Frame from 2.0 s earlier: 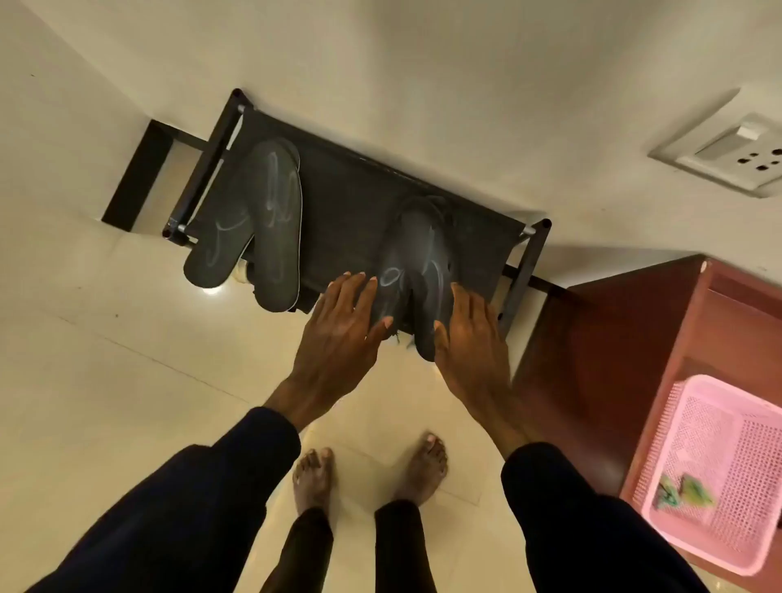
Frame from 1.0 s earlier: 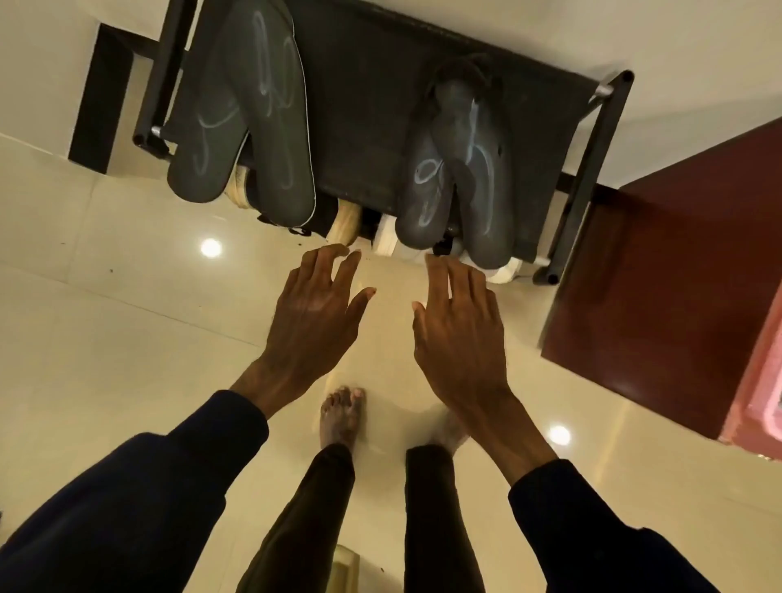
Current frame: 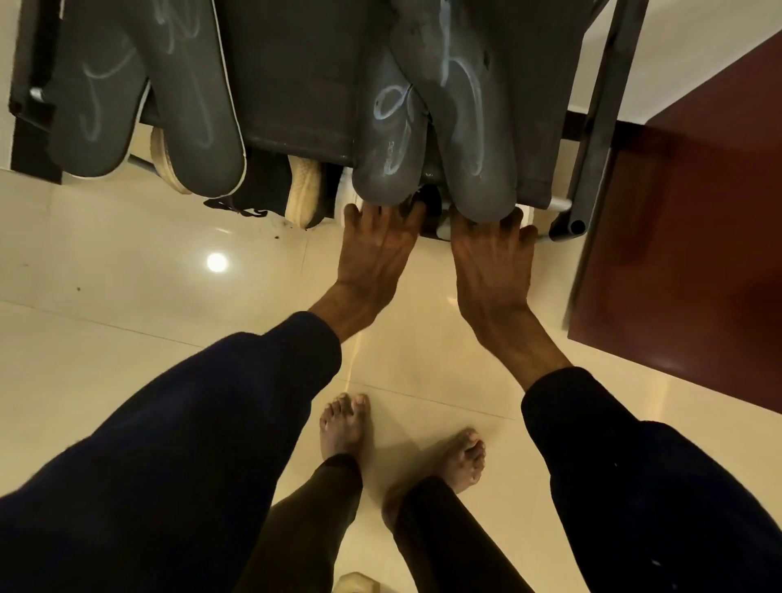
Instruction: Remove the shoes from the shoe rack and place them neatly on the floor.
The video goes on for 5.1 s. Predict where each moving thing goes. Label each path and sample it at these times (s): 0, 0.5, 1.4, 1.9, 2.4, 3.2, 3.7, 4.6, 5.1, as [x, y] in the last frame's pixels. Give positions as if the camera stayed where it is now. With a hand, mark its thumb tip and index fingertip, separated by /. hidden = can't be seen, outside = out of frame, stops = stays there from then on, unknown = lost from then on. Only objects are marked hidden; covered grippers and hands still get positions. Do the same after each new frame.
white and grey sneaker (left foot): [354, 196] [376, 229] [492, 471] [555, 488] [550, 479] [544, 464] stops
white and grey sneaker (right foot): [513, 215] [473, 245] [584, 533] [624, 536] [615, 515] [600, 500] stops
black sneaker (left foot): [169, 165] [169, 165] [169, 165] [169, 165] [169, 165] [169, 165] [169, 165] [189, 177] [304, 349]
black sneaker (right foot): [283, 190] [283, 190] [283, 190] [283, 190] [283, 190] [283, 190] [283, 190] [311, 203] [393, 357]
left hand: [381, 253]/[407, 204] [386, 286]/[372, 262] [465, 573]/[469, 564] [538, 573]/[542, 558] [546, 572]/[536, 565] [316, 442]/[311, 423] [202, 256]/[213, 204] [172, 199]/[173, 182] [315, 443]/[296, 456]
right hand: [484, 264]/[481, 224] [452, 302]/[478, 280] outside outside/[596, 583] [591, 592]/[594, 580] [427, 490]/[410, 468] [282, 273]/[258, 204] [299, 241]/[313, 235] [396, 476]/[398, 457]

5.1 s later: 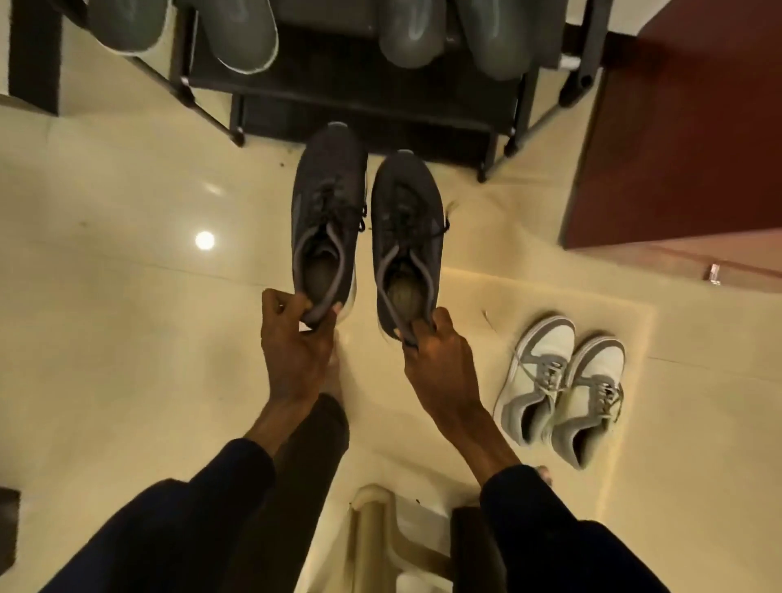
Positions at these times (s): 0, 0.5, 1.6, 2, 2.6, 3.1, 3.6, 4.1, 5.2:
black sneaker (left foot): [328, 223] [442, 330] [422, 345] stops
black sneaker (right foot): [407, 242] [486, 347] [473, 354] stops
flat dark grey insole (left foot): [127, 24] [127, 24] [127, 24] [127, 24] outside [227, 115] [536, 377] [659, 447] [672, 455]
flat dark grey insole (right foot): [238, 31] [238, 31] [238, 31] [238, 31] outside [291, 87] [581, 369] [692, 473] [687, 486]
left hand: [341, 312]/[325, 321] [428, 397]/[422, 398] [339, 307]/[341, 304] [229, 90]/[231, 93] [127, 28]/[145, 61] [240, 220]/[244, 218] [539, 476]/[530, 452] [644, 506]/[632, 496] [629, 518]/[637, 518]
right hand: [414, 348]/[415, 331] [478, 413]/[477, 404] [456, 315]/[440, 304] [368, 121]/[367, 105] [264, 46]/[277, 61] [379, 221]/[382, 212] [609, 494]/[613, 487] [676, 554]/[677, 551] [651, 549]/[646, 541]

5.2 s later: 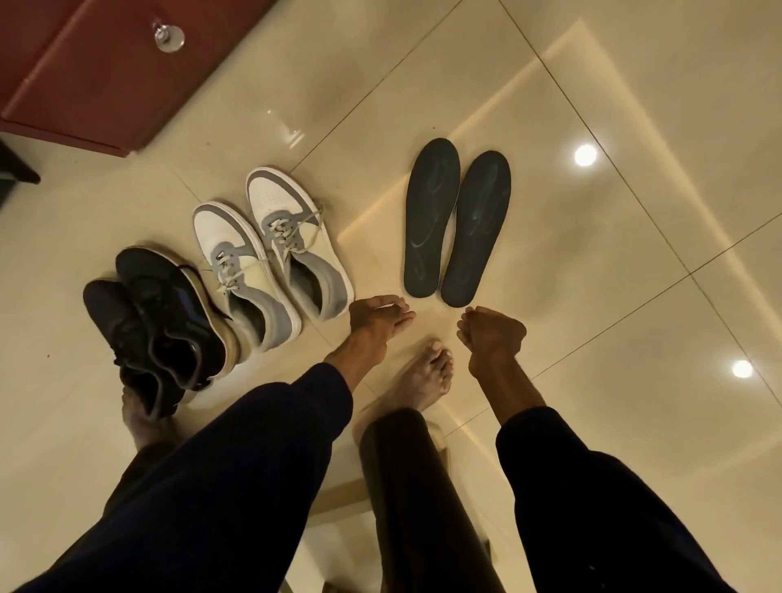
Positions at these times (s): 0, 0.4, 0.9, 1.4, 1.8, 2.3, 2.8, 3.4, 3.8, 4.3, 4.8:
worn curled black insole (left foot): outside outside outside outside outside outside outside [108, 245] [298, 218] [337, 220] [339, 230]
worn curled black insole (right foot): outside outside outside outside outside outside outside [251, 242] [362, 211] [383, 213] [382, 218]
left hand: [406, 314]/[405, 309] [305, 296]/[304, 292] outside outside outside outside outside [61, 310]/[75, 291] [298, 263]/[281, 251] [349, 277]/[341, 272] [292, 272]/[288, 274]
right hand: [468, 316]/[467, 311] [386, 279]/[386, 273] outside outside outside outside outside [253, 288]/[271, 265] [358, 258]/[368, 253] [387, 279]/[392, 281] [339, 255]/[340, 245]

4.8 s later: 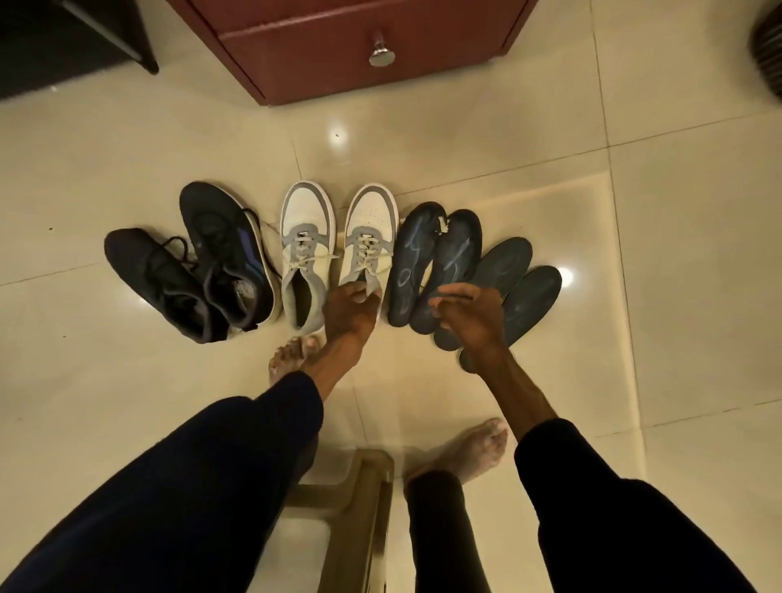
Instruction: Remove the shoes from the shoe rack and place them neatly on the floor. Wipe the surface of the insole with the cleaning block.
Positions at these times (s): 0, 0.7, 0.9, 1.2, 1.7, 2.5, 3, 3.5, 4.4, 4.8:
flat dark grey insole (right foot): [523, 308] [523, 308] [523, 308] [523, 308] [523, 308] [523, 308] [523, 308] [529, 311] [620, 485] [615, 447]
small yellow-green cleaning block: outside outside outside outside outside [532, 345] [512, 352] [524, 347] outside outside
left hand: [380, 289]/[370, 286] outside outside outside outside [465, 337]/[462, 329] [486, 363]/[469, 331] [493, 347]/[496, 340] [532, 583]/outside [542, 543]/[581, 545]
right hand: [432, 299]/[437, 292] outside outside outside outside [525, 343]/[532, 338] [510, 350]/[515, 347] [520, 343]/[526, 339] outside outside

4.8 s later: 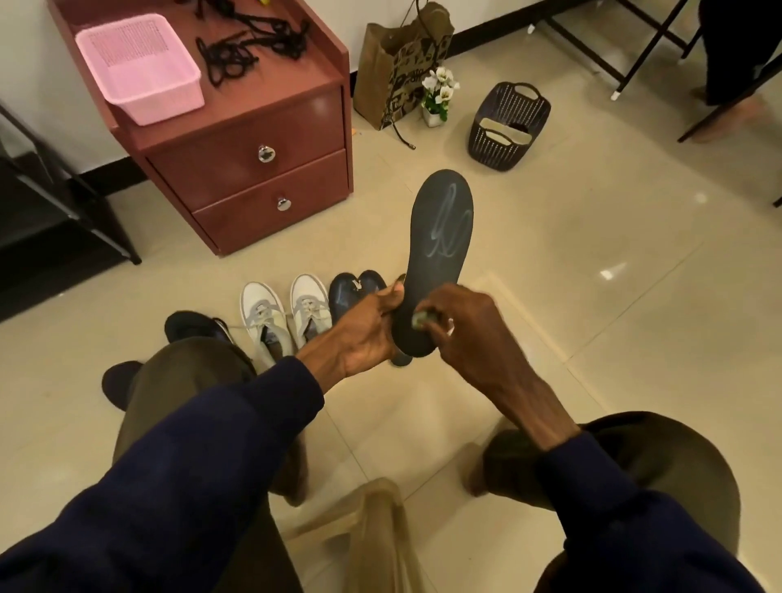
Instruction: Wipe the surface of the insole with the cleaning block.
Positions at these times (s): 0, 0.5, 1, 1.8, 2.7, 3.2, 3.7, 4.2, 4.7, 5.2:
flat dark grey insole (right foot): [434, 260] [416, 255] [405, 275] [405, 271] [408, 282] [397, 258] [405, 264] [402, 266] [391, 248] [392, 255]
small yellow-green cleaning block: [423, 319] [415, 292] [379, 335] [395, 316] [407, 288] [371, 335] [375, 320] [404, 278] [363, 293] [365, 321]
left hand: [406, 287]/[426, 286] [381, 283]/[401, 279] [376, 299]/[394, 297] [372, 296]/[392, 299] [373, 295]/[396, 302] [363, 289]/[384, 289] [365, 288]/[389, 290] [366, 288]/[390, 290] [357, 275]/[369, 273] [360, 278]/[375, 277]
right hand: [432, 311]/[428, 303] [418, 295]/[414, 287] [392, 331]/[384, 325] [404, 316]/[398, 306] [409, 294]/[406, 284] [380, 338]/[372, 331] [380, 321]/[374, 314] [404, 286]/[402, 277] [364, 299]/[360, 291] [380, 312]/[372, 306]

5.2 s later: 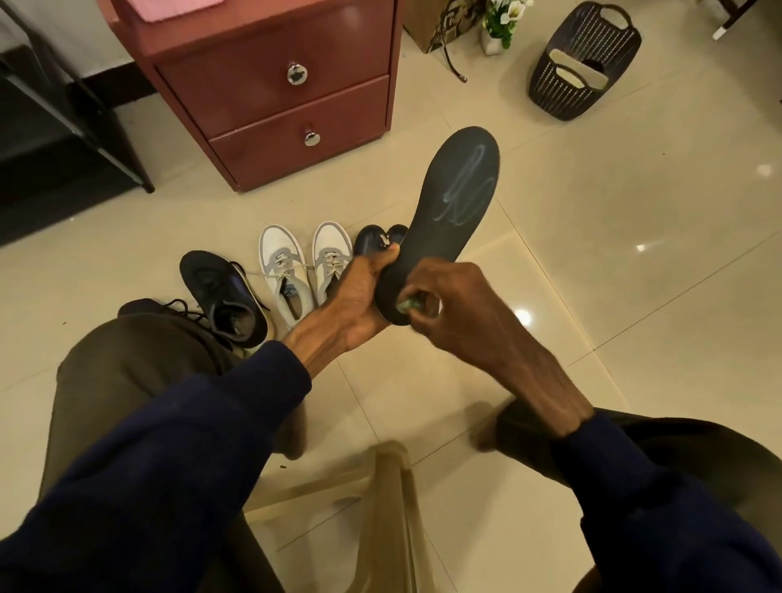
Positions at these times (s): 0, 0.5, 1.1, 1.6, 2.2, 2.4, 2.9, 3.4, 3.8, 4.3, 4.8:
small yellow-green cleaning block: [408, 304] [458, 249] [401, 303] [412, 286] [399, 305] [436, 266] [420, 273] [392, 313] [400, 317] [407, 311] [424, 291]
left hand: [405, 251]/[422, 251] [422, 252]/[427, 256] [396, 226]/[427, 243] [398, 228]/[425, 244] [401, 231]/[426, 249] [400, 228]/[430, 247] [403, 230]/[425, 250] [403, 235]/[427, 253] [407, 232]/[418, 250] [400, 235]/[432, 253] [399, 232]/[435, 244]
right hand: [426, 296]/[417, 288] [460, 255]/[460, 244] [407, 304]/[400, 295] [425, 283]/[419, 269] [404, 314]/[395, 304] [437, 286]/[436, 264] [423, 288]/[419, 269] [401, 318]/[393, 311] [407, 325]/[399, 316] [410, 316]/[403, 307] [428, 292]/[425, 282]

